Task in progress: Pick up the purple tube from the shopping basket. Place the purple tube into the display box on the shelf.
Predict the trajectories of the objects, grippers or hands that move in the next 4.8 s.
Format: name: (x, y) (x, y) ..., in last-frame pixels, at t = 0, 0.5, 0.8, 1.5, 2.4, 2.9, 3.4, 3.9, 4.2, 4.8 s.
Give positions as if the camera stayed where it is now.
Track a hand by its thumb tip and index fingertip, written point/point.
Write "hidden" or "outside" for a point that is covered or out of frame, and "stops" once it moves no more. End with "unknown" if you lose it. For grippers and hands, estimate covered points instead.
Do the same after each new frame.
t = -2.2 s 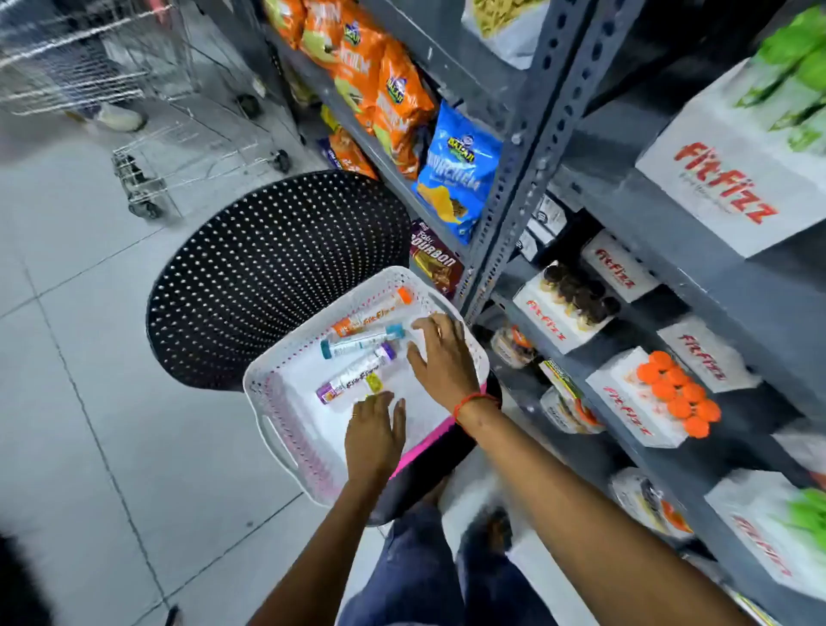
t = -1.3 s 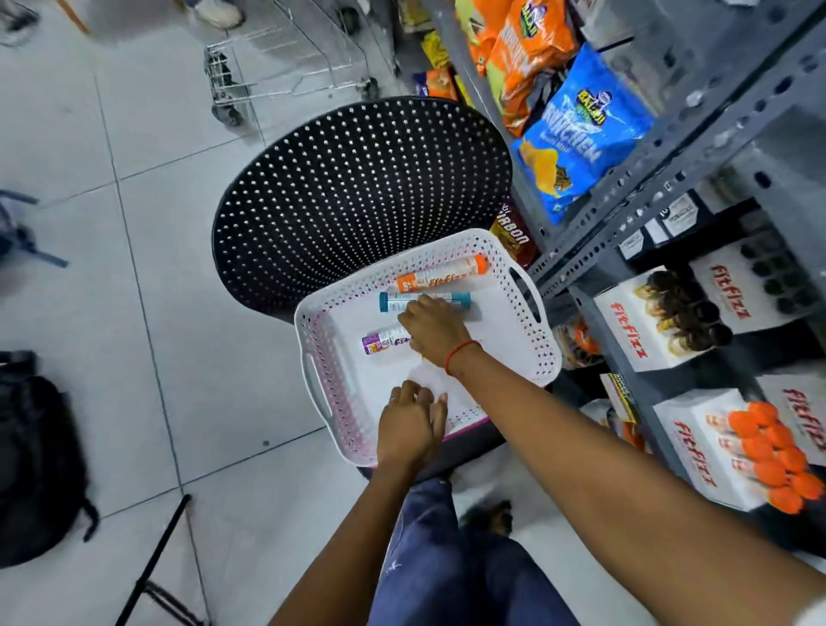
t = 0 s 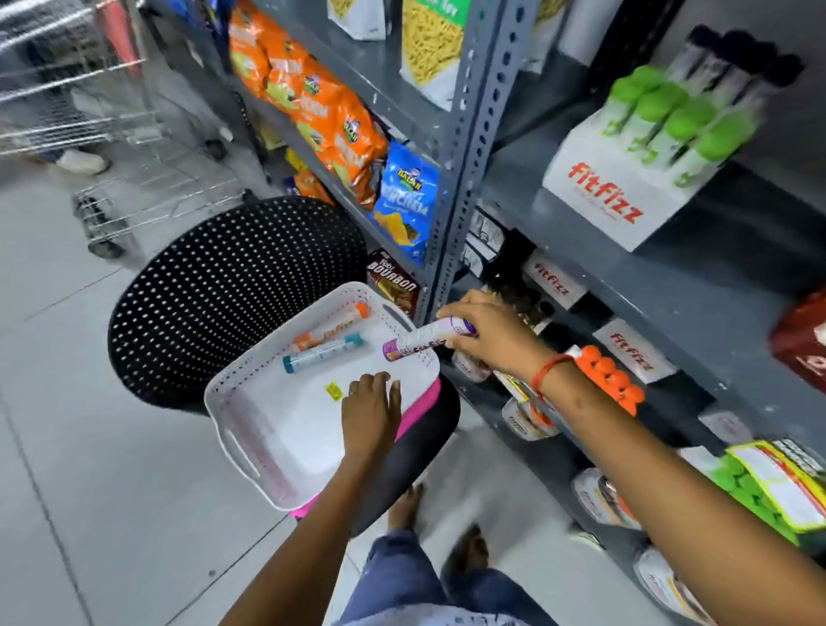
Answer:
purple-capped white tube: (427, 337) outside outside outside outside outside outside outside outside outside
left hand: (398, 384)/(389, 387) (704, 361)/(683, 353) outside outside outside outside stops
right hand: (449, 339)/(437, 311) outside outside outside outside outside outside outside outside outside

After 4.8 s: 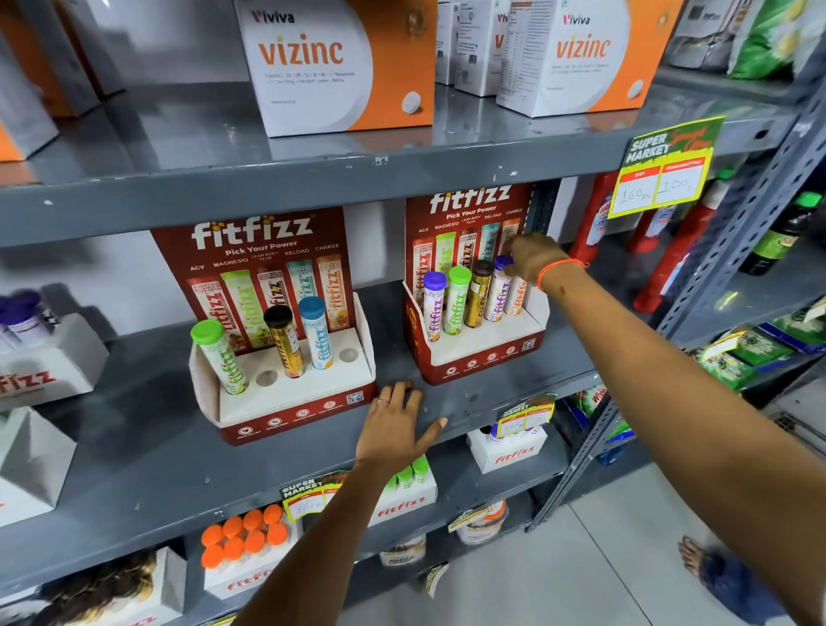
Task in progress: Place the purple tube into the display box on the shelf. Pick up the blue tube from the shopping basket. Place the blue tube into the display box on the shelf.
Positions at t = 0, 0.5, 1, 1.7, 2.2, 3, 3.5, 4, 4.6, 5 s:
blue-capped tube: hidden hidden outside outside outside outside (84, 608) (346, 315) stops
left hand: (442, 417)/(420, 388) (442, 417)/(419, 387) (354, 473)/(338, 463) outside outside outside outside (269, 470)/(256, 465) (279, 469)/(264, 450) (277, 471)/(265, 455)
right hand: (509, 268)/(513, 252) (513, 270)/(513, 248) (284, 405)/(285, 368) outside outside outside outside/(31, 585) (327, 321)/(339, 272) (327, 308)/(341, 269) (334, 312)/(339, 275)

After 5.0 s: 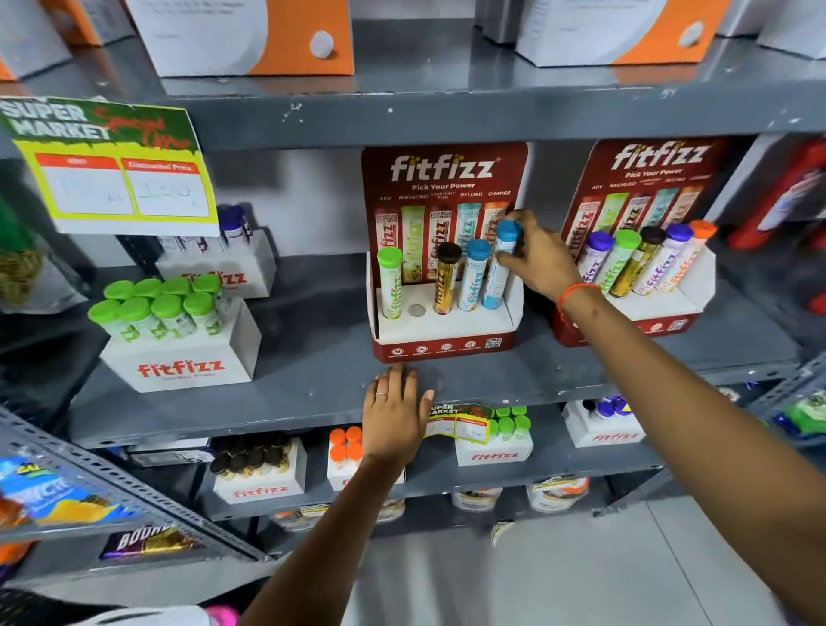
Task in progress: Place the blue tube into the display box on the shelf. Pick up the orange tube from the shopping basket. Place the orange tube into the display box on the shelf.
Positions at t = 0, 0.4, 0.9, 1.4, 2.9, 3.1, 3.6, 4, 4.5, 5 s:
orange-capped white tube: outside outside outside outside outside outside outside outside (107, 547) (377, 278)
left hand: (427, 390)/(410, 376) (428, 391)/(410, 376) (427, 391)/(411, 372) (428, 391)/(410, 369) outside outside outside outside (198, 604)/(187, 602) (368, 380)/(347, 378)
right hand: (502, 256)/(511, 221) (494, 260)/(498, 237) (500, 257)/(500, 235) (503, 259)/(498, 234) outside outside outside outside (105, 519)/(122, 508) (378, 236)/(394, 246)

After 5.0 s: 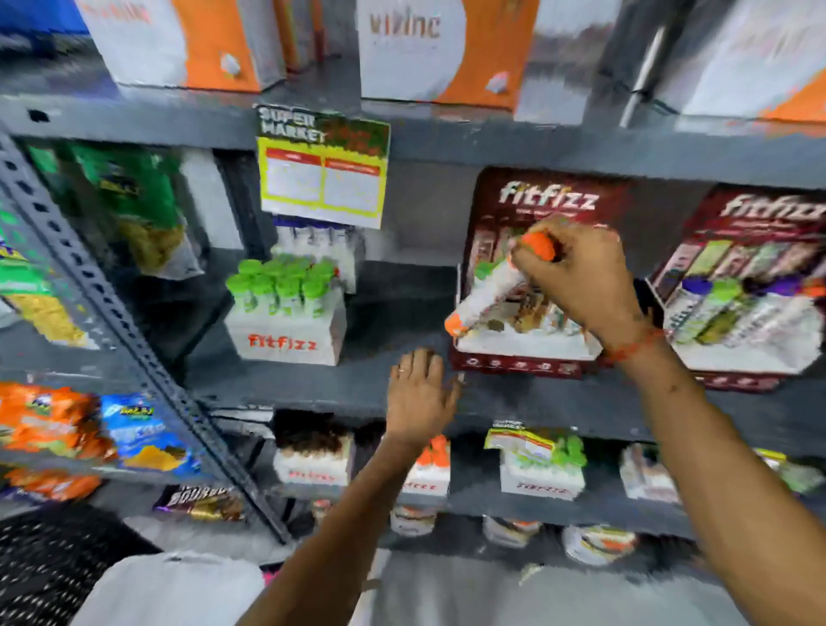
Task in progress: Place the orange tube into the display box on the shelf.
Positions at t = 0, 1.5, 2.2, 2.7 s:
orange-capped white tube: (498, 284) (509, 295) stops
left hand: (454, 380)/(432, 376) (478, 396)/(454, 357) stops
right hand: (513, 246)/(519, 257) (515, 281)/(510, 257) stops

